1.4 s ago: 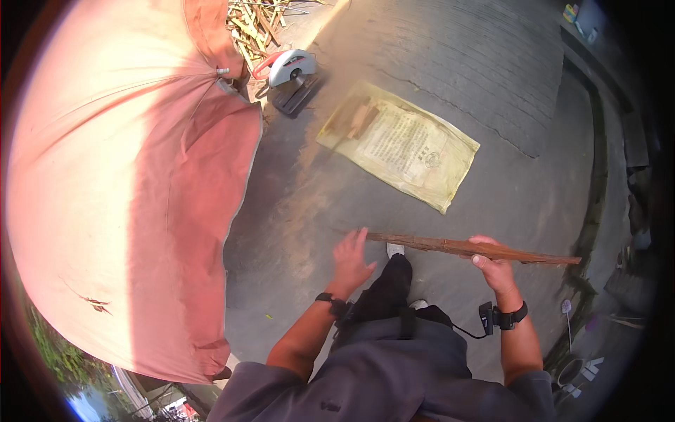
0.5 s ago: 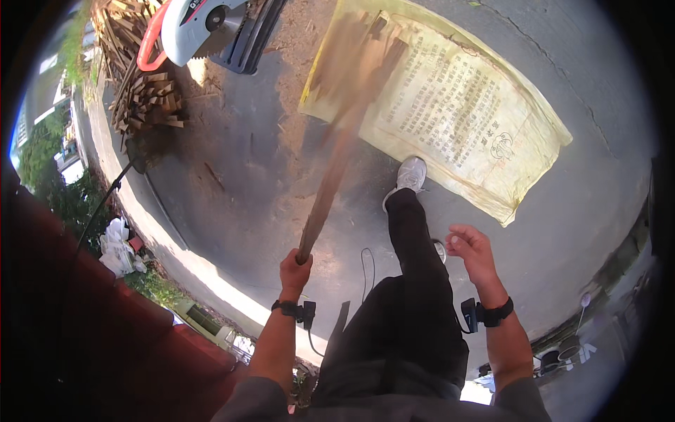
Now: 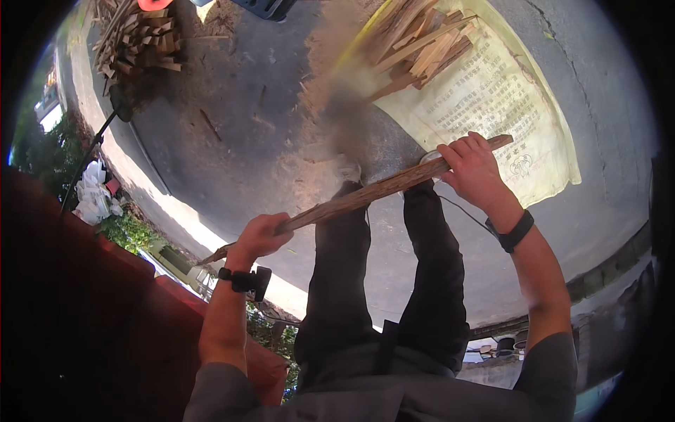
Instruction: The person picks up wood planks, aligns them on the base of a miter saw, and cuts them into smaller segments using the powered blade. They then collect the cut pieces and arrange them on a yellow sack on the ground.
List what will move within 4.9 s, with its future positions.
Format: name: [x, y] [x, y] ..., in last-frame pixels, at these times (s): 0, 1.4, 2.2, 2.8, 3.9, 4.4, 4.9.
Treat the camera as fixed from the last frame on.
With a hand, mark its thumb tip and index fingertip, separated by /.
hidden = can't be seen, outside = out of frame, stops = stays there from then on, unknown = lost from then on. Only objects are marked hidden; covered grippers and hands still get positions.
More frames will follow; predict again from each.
reddish-brown wood strip: [364, 196] [194, 17] [207, 201] [173, 190] [217, 125] [442, 72] [423, 61]
left hand: [288, 233]/[285, 225] [189, 107]/[191, 93] [191, 179]/[190, 166] [165, 154]/[163, 147] [225, 130]/[248, 102] [224, 136]/[233, 125] [224, 143]/[231, 135]
right hand: [444, 173]/[441, 151] [224, 94]/[251, 104] [322, 229]/[330, 220] [195, 202]/[199, 192] [220, 168]/[237, 148] [423, 91]/[437, 94] [416, 107]/[421, 106]

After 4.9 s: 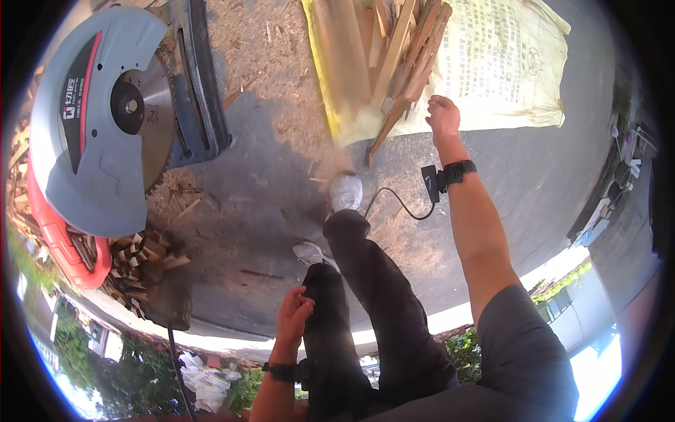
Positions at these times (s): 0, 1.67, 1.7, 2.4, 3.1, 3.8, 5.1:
left hand: [308, 302]/[304, 287] [269, 314]/[265, 298] [269, 316]/[265, 301] [289, 369]/[285, 359] outside/[276, 412] [178, 332]/[175, 318] [135, 291]/[133, 289]
right hand: [426, 101]/[426, 96] [364, 325]/[375, 316] [357, 331]/[368, 323] [335, 372]/[345, 366] [308, 376]/[316, 374] [168, 321]/[171, 318] [143, 299]/[135, 287]

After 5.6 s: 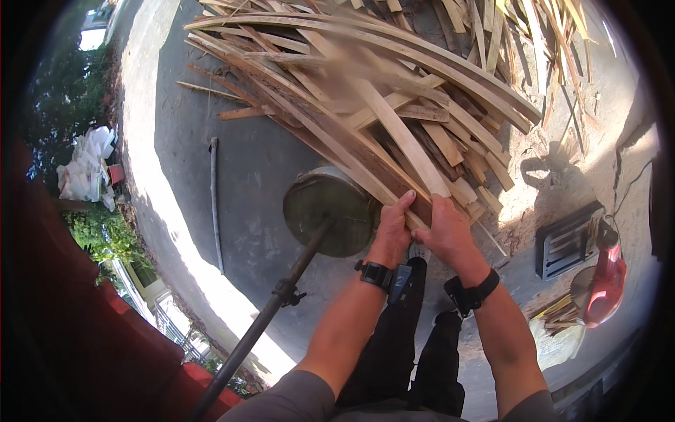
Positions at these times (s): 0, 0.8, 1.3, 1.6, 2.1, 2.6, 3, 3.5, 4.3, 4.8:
bundle of long wood planks: [332, 137] [333, 158] [323, 151] [326, 152] [285, 177] [334, 240] [364, 298] [432, 360] [414, 333] [415, 336]
thin tan wood plank: [364, 69] [353, 66] [356, 85] [369, 88] [334, 143] [364, 210] [389, 261] [436, 328] [409, 319] [413, 313]
left hand: [416, 199]/[412, 187] [414, 225]/[416, 214] [418, 221]/[418, 210] [412, 223]/[412, 213] [388, 244]/[394, 229] [441, 329]/[450, 309] [424, 340]/[442, 331] [431, 358]/[449, 342] [408, 361]/[431, 347] [420, 362]/[437, 346]
right hand: [418, 231]/[433, 199] [432, 88]/[430, 59] [416, 168]/[420, 144] [419, 159]/[424, 133] [404, 267]/[410, 206] [448, 376]/[466, 328] [441, 393]/[463, 362] [454, 400]/[470, 372] [434, 398]/[451, 378] [441, 390]/[450, 366]

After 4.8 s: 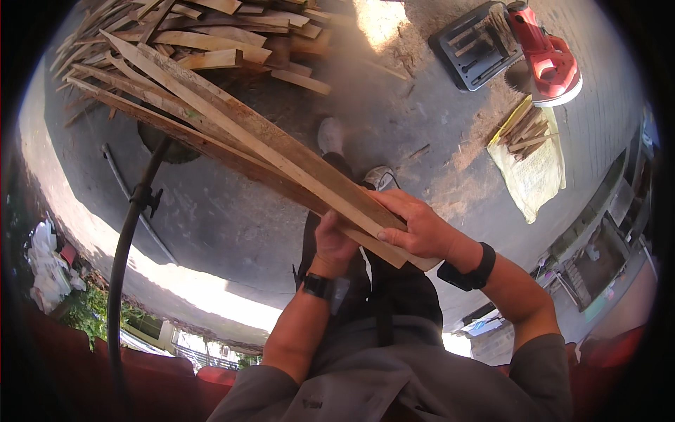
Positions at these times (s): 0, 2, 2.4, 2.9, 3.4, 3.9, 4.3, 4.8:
bundle of long wood planks: [253, 150] [235, 145] [255, 147] [270, 137] [299, 144] [235, 113] [235, 116] [241, 131]
thin tan wood plank: [269, 142] [245, 131] [264, 133] [279, 123] [294, 136] [286, 87] [286, 87] [267, 48]
left hand: [330, 210]/[352, 187] [342, 222]/[354, 195] [350, 210]/[363, 184] [352, 189]/[368, 172] [350, 188]/[362, 166] [301, 157]/[307, 146] [297, 153]/[307, 141] [292, 168]/[306, 154]
right hand: [380, 236]/[366, 192] [378, 218]/[372, 191] [431, 228]/[432, 206] [454, 241]/[451, 192] [449, 245]/[453, 198] [423, 234]/[433, 197] [420, 190]/[425, 181] [365, 98]/[362, 81]

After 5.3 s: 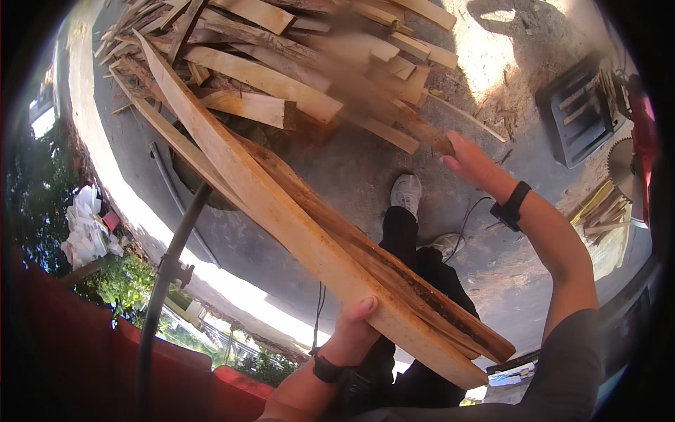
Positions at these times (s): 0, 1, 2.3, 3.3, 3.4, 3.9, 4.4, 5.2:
bundle of long wood planks: [295, 230] [198, 191] [557, 306] [546, 98] [549, 94] [544, 71] [564, 98] [562, 99]
left hand: [367, 299]/[387, 266] [353, 302]/[372, 259] [549, 357]/[558, 296] [545, 155]/[545, 146] [555, 133]/[552, 133] [551, 122]/[548, 104] [534, 72]/[569, 73] [546, 84]/[570, 73]
right hand: [443, 160]/[440, 138] [429, 383]/[460, 372] [549, 351]/[574, 343] [560, 202]/[577, 184] [563, 190]/[580, 175] [573, 162]/[579, 154] [574, 183]/[588, 179] [597, 163]/[599, 161]

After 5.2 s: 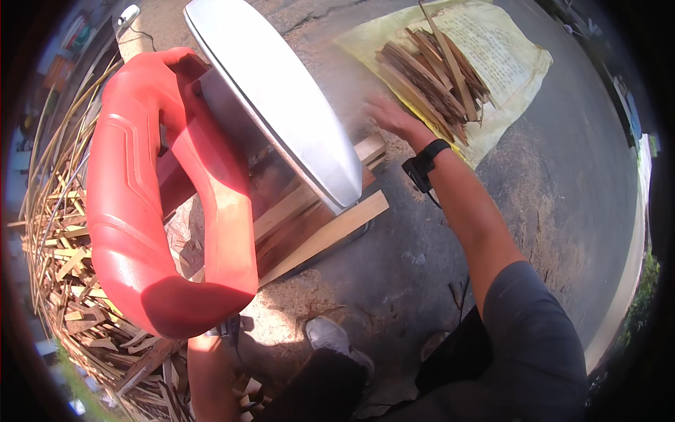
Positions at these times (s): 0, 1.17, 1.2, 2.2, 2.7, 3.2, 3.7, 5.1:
bundle of long wood planks: [276, 237] [281, 241] [280, 241] [274, 248] [304, 227] [297, 228] [299, 223] [324, 218]
left hand: [258, 281]/[238, 232] [261, 275]/[246, 230] [262, 276]/[247, 231] [248, 288]/[225, 247] [228, 283]/[228, 270] [257, 275]/[242, 238] [264, 269]/[241, 227] [282, 286]/[260, 239]
right hand: [366, 110]/[367, 95] [355, 153]/[357, 138] [356, 156]/[358, 140] [357, 177]/[362, 147] [367, 182]/[369, 167] [384, 153]/[385, 155] [399, 138]/[409, 134] [354, 119]/[340, 103]

